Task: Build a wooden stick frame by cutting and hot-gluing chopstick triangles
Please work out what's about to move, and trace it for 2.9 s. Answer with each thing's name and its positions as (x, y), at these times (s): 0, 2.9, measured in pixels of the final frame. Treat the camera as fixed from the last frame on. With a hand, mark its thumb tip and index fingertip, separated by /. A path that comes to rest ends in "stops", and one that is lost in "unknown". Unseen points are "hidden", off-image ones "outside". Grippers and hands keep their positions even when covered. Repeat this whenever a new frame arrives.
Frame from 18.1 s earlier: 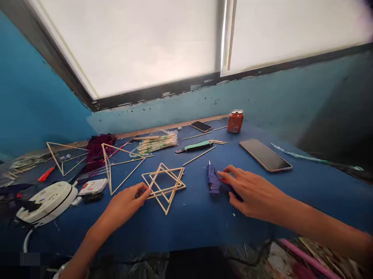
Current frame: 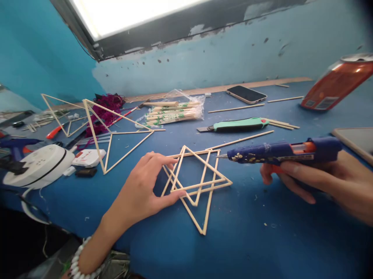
left hand: (182, 189)/(178, 164) (189, 209)/(186, 198)

